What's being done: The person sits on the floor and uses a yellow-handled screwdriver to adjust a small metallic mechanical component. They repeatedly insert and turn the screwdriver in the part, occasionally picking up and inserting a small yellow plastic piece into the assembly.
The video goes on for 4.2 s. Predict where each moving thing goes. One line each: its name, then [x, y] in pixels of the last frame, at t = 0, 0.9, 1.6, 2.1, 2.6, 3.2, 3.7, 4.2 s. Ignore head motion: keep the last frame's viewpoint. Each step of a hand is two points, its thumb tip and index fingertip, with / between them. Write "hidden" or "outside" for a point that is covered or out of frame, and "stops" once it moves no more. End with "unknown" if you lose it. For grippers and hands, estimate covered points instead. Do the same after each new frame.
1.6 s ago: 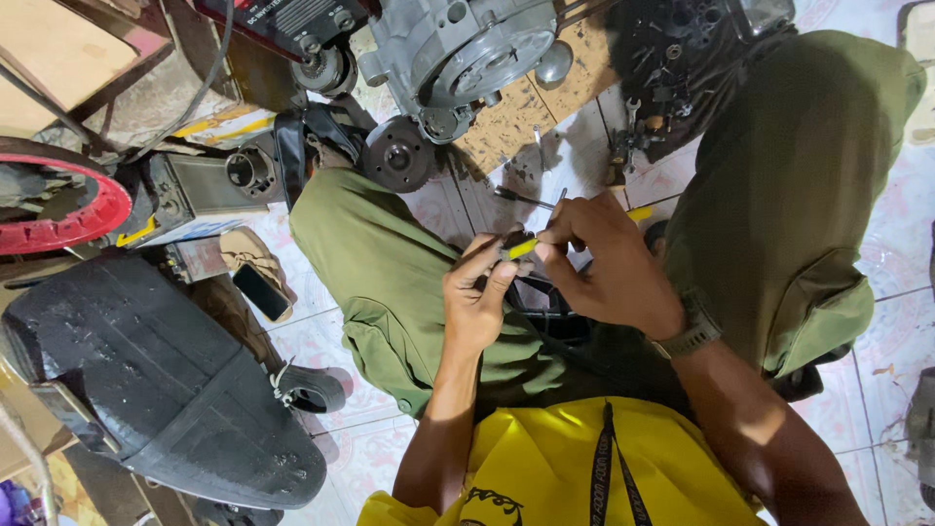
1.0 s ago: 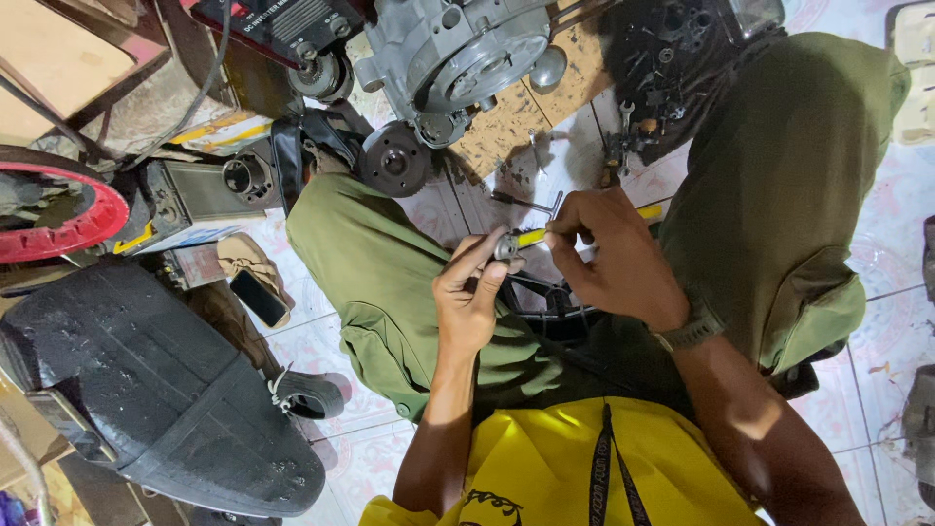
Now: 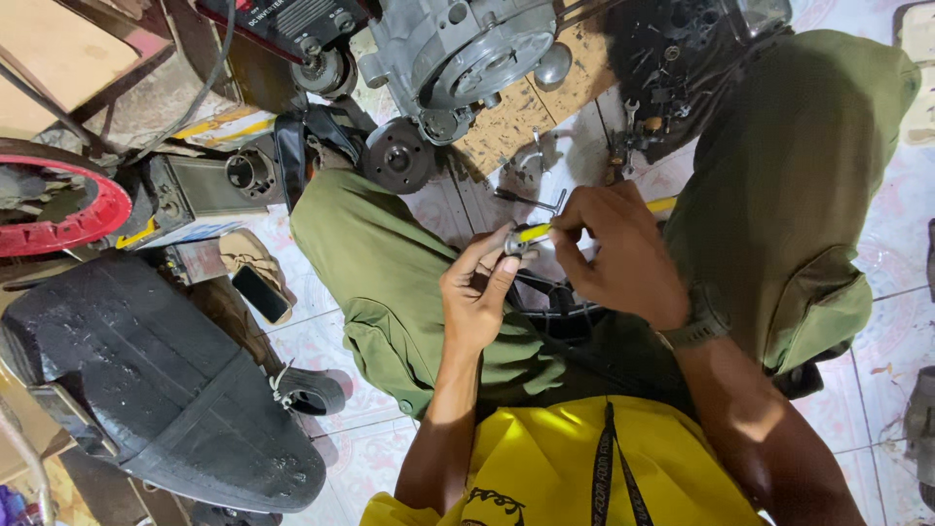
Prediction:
yellow-handled tool: [539, 231] [529, 245] [528, 246] [537, 234] [523, 247] [531, 237] stops
right hand: [555, 228]/[560, 233] [547, 237]/[552, 245] [550, 241]/[550, 248] [560, 230]/[560, 236] [541, 240]/[543, 249] [546, 235]/[551, 239] stops

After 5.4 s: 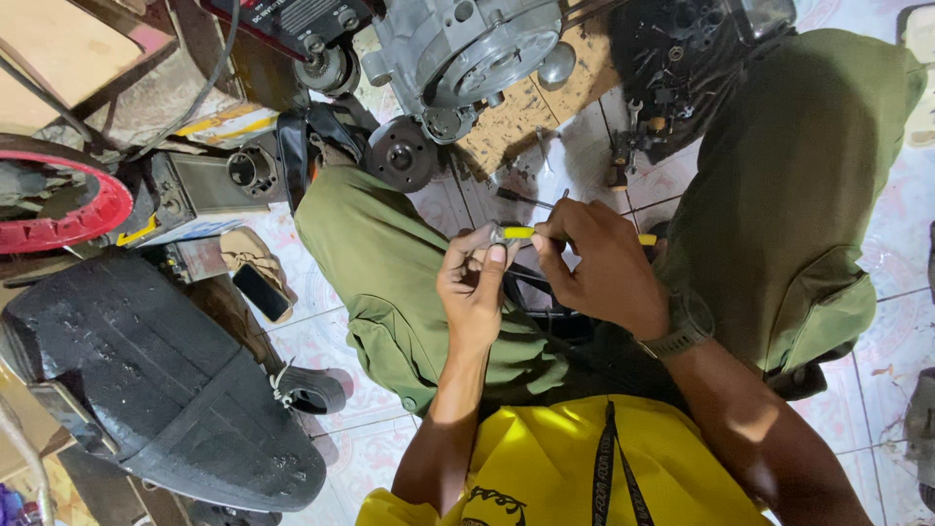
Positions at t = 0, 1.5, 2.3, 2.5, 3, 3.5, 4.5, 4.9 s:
left hand: [499, 249]/[493, 229] [492, 244]/[486, 226] [496, 244]/[488, 224] [490, 243]/[482, 224] [489, 242]/[482, 224] [492, 245]/[484, 224] [491, 245]/[472, 226] [499, 242]/[486, 220]

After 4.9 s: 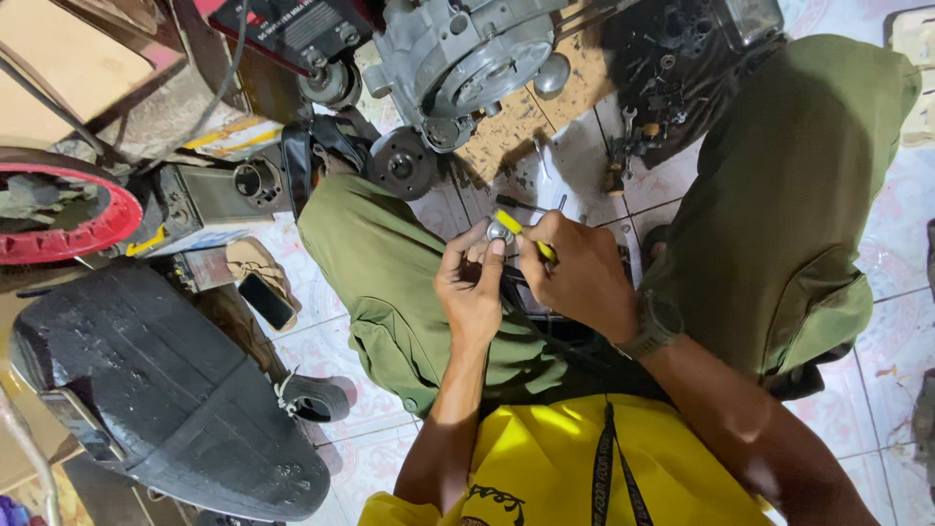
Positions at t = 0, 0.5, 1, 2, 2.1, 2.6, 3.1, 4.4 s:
yellow-handled tool: [513, 225] [524, 242] [517, 229] [548, 232] [555, 238] [558, 225] [557, 232] [555, 234]
small round metal component: [497, 232] [499, 234] [498, 233] [529, 230] [535, 228] [541, 228] [536, 225] [534, 224]
left hand: [498, 246]/[486, 225] [498, 247]/[488, 226] [500, 246]/[489, 225] [532, 241]/[519, 218] [537, 240]/[525, 216] [545, 239]/[533, 217] [540, 236]/[529, 214] [537, 234]/[526, 209]
right hand: [524, 239]/[535, 242] [535, 254]/[543, 261] [527, 240]/[537, 245] [553, 251]/[565, 252] [558, 254]/[570, 256] [559, 242]/[573, 245] [559, 245]/[569, 254] [559, 247]/[570, 254]

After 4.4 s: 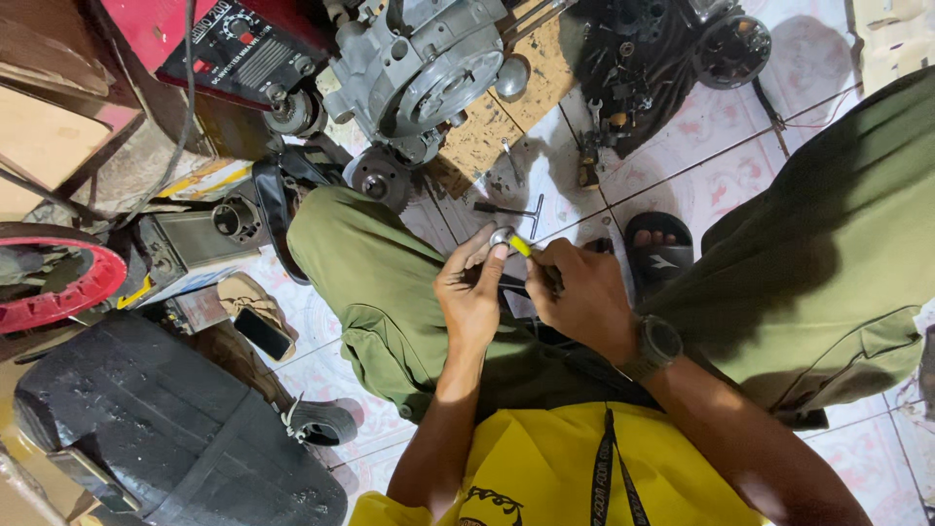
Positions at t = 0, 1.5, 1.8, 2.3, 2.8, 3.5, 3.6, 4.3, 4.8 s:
left hand: [505, 247]/[491, 225] [514, 250]/[501, 229] [508, 262]/[498, 240] [503, 254]/[493, 228] [503, 252]/[474, 224] [500, 250]/[470, 229] [506, 252]/[477, 230] [508, 253]/[477, 237] [501, 252]/[467, 236]

